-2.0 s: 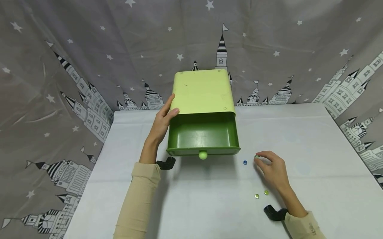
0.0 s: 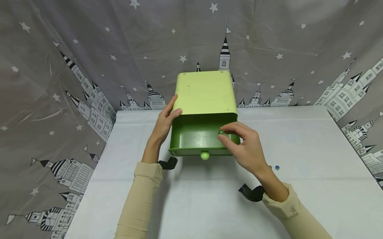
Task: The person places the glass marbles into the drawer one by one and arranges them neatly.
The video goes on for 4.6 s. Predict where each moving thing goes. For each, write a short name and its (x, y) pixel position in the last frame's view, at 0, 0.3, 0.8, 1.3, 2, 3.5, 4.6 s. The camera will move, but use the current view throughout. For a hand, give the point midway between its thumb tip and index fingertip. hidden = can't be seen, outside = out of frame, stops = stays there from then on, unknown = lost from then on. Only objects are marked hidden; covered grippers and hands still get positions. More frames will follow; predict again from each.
green glass marble: (221, 132) (213, 131) (211, 129) hidden hidden hidden hidden
right hand: (212, 135) (205, 133) (203, 131) (203, 131) (204, 132) (231, 139) (242, 150)

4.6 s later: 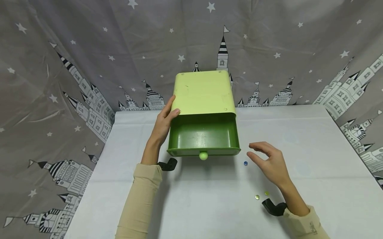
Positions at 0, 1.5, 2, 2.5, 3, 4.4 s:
right hand: (240, 149) (239, 160) stops

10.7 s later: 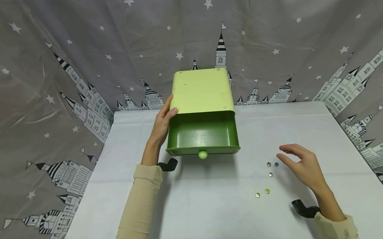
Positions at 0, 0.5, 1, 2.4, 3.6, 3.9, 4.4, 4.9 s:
blue glass marble: (276, 164) (276, 164) (276, 164) (276, 164) (276, 163) (276, 163) (277, 157) (271, 148)
right hand: (271, 152) (271, 157) (272, 160) (269, 164) (269, 164) (269, 163) (269, 158) (264, 150)

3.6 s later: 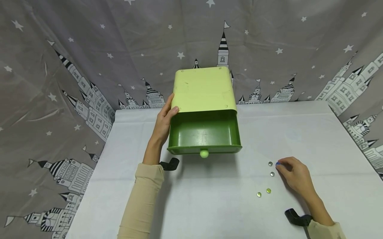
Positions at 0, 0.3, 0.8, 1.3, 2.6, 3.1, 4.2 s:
blue glass marble: (278, 163) (278, 163) (279, 157) (274, 148) (222, 130) (214, 127) hidden
right hand: (270, 164) (270, 163) (271, 158) (265, 150) (215, 132) (206, 130) unknown

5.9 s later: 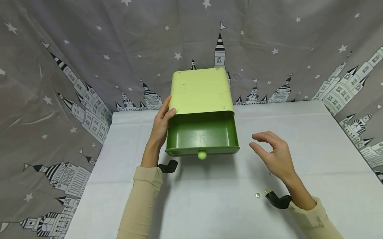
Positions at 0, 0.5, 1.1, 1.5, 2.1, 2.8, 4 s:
right hand: (244, 141) (258, 154) (263, 159) (263, 162) stops

